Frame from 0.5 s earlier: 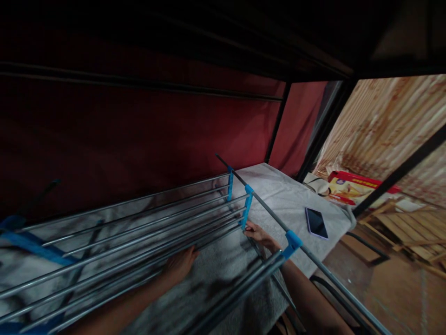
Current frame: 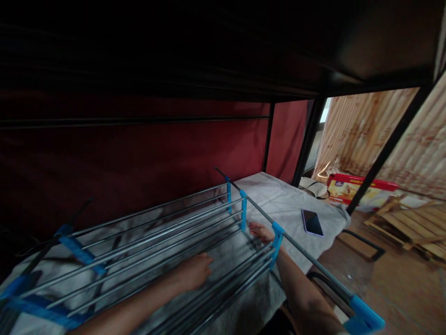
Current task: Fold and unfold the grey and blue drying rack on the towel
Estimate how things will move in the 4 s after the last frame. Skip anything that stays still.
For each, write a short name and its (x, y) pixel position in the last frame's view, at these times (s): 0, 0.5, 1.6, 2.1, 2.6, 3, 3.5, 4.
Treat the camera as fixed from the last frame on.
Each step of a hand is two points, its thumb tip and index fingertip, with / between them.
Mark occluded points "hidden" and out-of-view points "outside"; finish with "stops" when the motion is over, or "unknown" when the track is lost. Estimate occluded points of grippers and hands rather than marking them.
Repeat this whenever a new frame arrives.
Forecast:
grey and blue drying rack: (164, 255) (177, 267) (181, 277) (175, 274) (169, 272) (180, 263) (180, 264) (177, 265)
right hand: (254, 219)/(253, 223) (280, 242)/(274, 245) (276, 238)/(273, 233) unknown

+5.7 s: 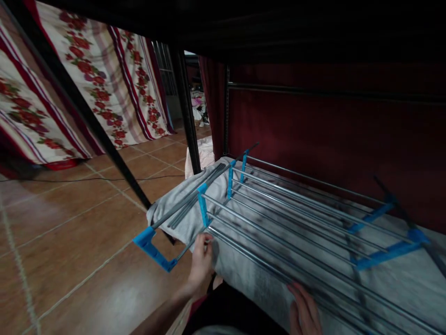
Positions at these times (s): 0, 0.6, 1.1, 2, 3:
grey and blue drying rack: (282, 228) (276, 223) stops
left hand: (212, 243)/(215, 242) (208, 214)/(208, 208) (208, 208)/(209, 204) (211, 205)/(211, 208) (213, 206)/(211, 206)

